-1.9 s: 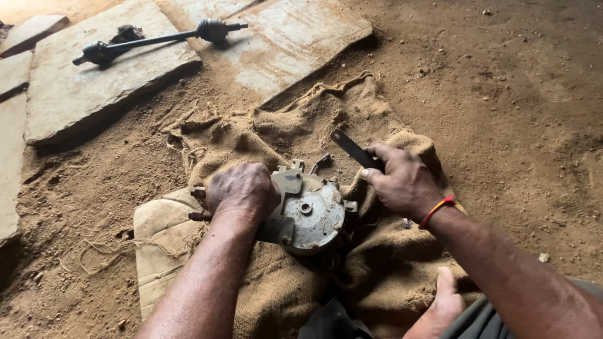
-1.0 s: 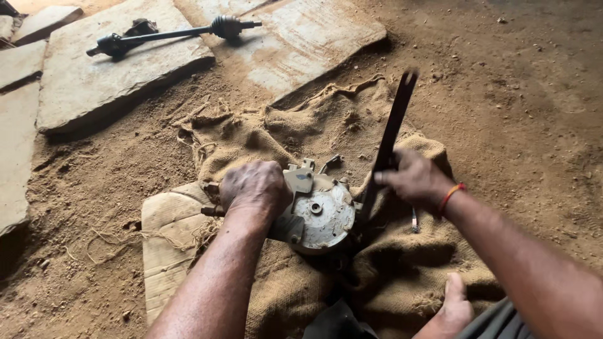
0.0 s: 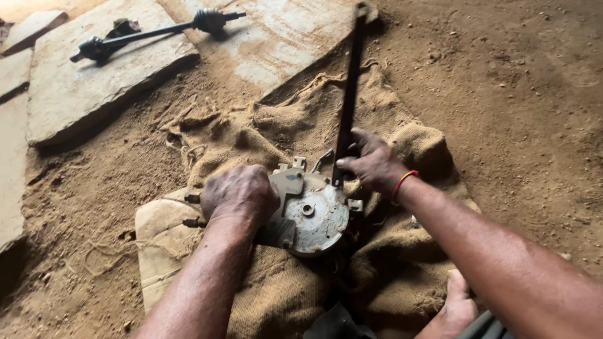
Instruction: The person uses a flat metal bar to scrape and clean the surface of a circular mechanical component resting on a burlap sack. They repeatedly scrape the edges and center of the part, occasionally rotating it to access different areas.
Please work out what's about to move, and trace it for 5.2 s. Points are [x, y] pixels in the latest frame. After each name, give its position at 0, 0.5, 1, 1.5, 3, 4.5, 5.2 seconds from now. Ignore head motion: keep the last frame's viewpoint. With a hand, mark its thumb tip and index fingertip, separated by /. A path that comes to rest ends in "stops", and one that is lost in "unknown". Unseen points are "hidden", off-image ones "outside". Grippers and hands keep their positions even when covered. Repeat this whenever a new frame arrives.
flat metal bar (saw blade): [350, 96] [330, 111] [338, 111] [351, 96] [304, 121] [370, 208] [417, 188]
left hand: [255, 177]/[253, 199] [254, 174]/[252, 200] [258, 180]/[260, 193] [253, 177]/[251, 203] [252, 174]/[251, 199] [259, 179]/[257, 200] [260, 191]/[261, 194]
right hand: [334, 163]/[331, 139] [336, 172]/[333, 146] [335, 171]/[334, 146] [337, 166]/[335, 145] [331, 180]/[324, 166] [341, 209]/[333, 197] [350, 209]/[346, 201]

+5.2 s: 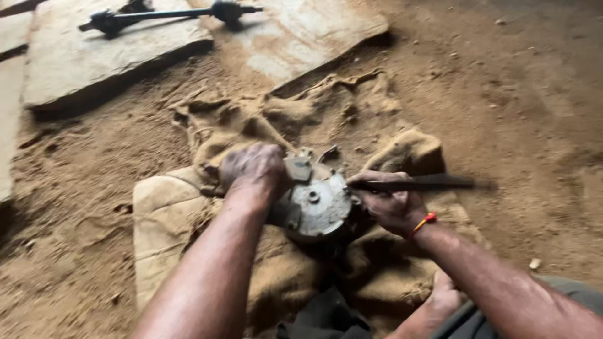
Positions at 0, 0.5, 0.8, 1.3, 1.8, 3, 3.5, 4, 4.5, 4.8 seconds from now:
flat metal bar (saw blade): [419, 185] [415, 194] [412, 201] [429, 171] [436, 160] [419, 154] [413, 150] [402, 158] [414, 148] [408, 143]
left hand: [275, 174]/[274, 178] [281, 168]/[278, 173] [274, 168]/[273, 176] [274, 168]/[274, 178] [276, 165]/[276, 173] [274, 160]/[269, 180] [270, 160]/[266, 183] [275, 164]/[269, 181] [270, 165]/[267, 178] [267, 161]/[267, 182]

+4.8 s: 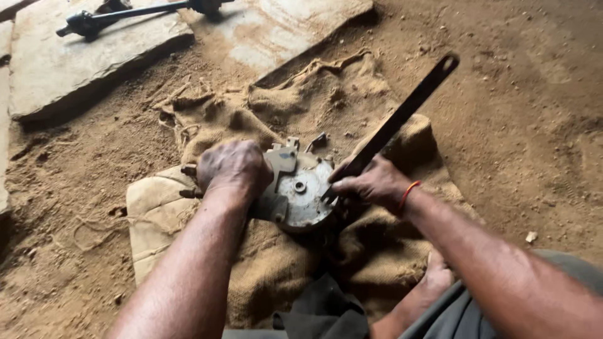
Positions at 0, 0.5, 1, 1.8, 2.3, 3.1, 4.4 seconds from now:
flat metal bar (saw blade): [390, 128] [379, 131] [391, 122] [382, 139] [368, 141] [371, 135] [368, 142]
left hand: [248, 159]/[250, 180] [253, 164]/[256, 171] [249, 158]/[252, 178] [252, 157]/[254, 179] [256, 159]/[257, 170] [256, 155]/[256, 173] [261, 154]/[259, 172]
right hand: [338, 191]/[336, 186] [337, 199]/[331, 193] [342, 190]/[343, 184] [326, 206]/[332, 199] [315, 204]/[311, 196] [318, 199]/[315, 193] [325, 209]/[325, 204]

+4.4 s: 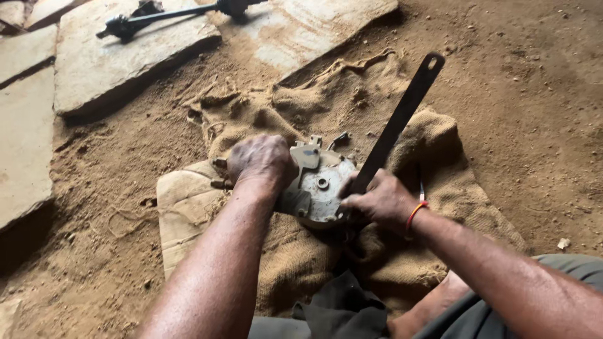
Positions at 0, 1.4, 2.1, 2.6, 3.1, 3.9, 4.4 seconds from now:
flat metal bar (saw blade): [390, 136] [380, 146] [416, 118] [382, 138] [401, 140] [425, 109] [433, 112]
right hand: [343, 203]/[343, 198] [333, 197]/[333, 190] [345, 186]/[348, 187] [332, 196]/[339, 193] [334, 190]/[337, 185] [351, 164]/[352, 163] [350, 173]/[360, 181]

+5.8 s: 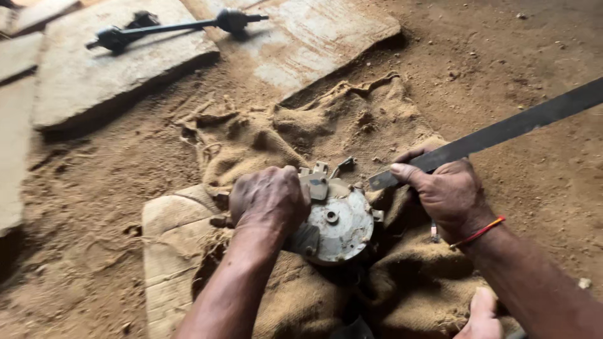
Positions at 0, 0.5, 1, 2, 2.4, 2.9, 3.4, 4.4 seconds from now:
flat metal bar (saw blade): [495, 135] [449, 136] [415, 164] [456, 159] [426, 177] [448, 174] [462, 154] [432, 155]
left hand: [295, 181]/[287, 207] [286, 180]/[282, 201] [292, 182]/[287, 198] [283, 181]/[280, 200] [289, 182]/[283, 196] [292, 187]/[285, 200] [287, 184]/[283, 197] [292, 181]/[289, 189]
right hand: [395, 167]/[397, 166] [366, 193]/[366, 196] [359, 217]/[366, 218] [368, 213]/[373, 213] [365, 215]/[366, 208] [362, 208]/[364, 205] [369, 199]/[371, 207] [360, 204]/[359, 210]

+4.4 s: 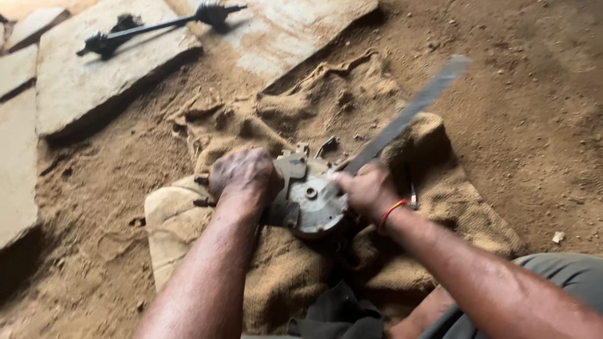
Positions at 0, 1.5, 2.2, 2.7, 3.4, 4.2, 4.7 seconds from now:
flat metal bar (saw blade): [396, 127] [349, 199] [362, 154] [384, 189] [414, 235] [409, 221] [405, 216]
left hand: [267, 165]/[266, 172] [260, 162]/[260, 180] [263, 162]/[261, 174] [263, 164]/[260, 184] [267, 169]/[266, 174] [268, 167]/[265, 182] [268, 174]/[270, 181]
right hand: [334, 181]/[335, 186] [343, 163]/[339, 112] [367, 126]/[386, 78] [343, 196]/[314, 182] [339, 217]/[320, 211] [338, 216]/[320, 209] [342, 219]/[327, 209]

